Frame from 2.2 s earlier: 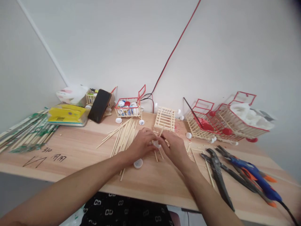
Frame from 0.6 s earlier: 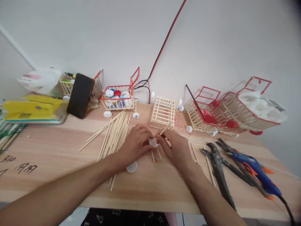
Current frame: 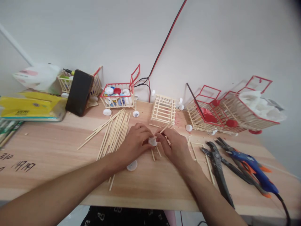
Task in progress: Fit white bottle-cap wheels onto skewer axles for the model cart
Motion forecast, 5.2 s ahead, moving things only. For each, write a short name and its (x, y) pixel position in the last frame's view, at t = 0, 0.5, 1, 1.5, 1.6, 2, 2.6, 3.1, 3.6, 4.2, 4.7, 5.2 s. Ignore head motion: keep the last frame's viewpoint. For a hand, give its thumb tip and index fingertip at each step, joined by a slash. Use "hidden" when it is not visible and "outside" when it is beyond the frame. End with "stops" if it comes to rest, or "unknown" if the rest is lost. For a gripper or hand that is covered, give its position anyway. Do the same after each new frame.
left hand: (155, 147)/(157, 139) (155, 146)/(157, 139) (155, 146)/(157, 140) (156, 145)/(157, 139) (155, 145)/(157, 139) (149, 142)/(158, 135) (140, 120)/(143, 109) (175, 88)/(176, 96) unknown

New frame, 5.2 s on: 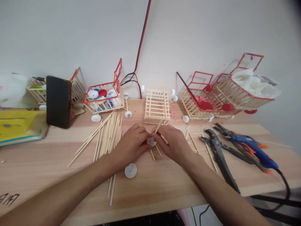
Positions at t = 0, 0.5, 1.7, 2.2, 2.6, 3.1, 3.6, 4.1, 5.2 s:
left hand: (153, 145)/(151, 143) (151, 145)/(152, 140) (138, 135)/(149, 132) (139, 136)/(149, 133) (150, 146)/(156, 134) (151, 146)/(157, 138) stops

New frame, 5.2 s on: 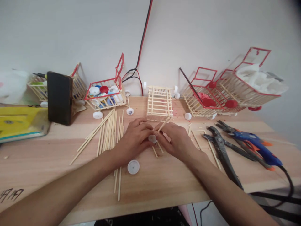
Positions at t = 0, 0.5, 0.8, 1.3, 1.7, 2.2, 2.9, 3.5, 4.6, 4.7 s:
left hand: (154, 142)/(160, 136) (153, 142)/(158, 137) (153, 142)/(157, 137) (154, 142)/(158, 137) (154, 142)/(158, 137) (153, 143)/(156, 134) (143, 138)/(156, 130) (142, 133)/(151, 130) (151, 156)/(150, 159) (153, 159)/(152, 162)

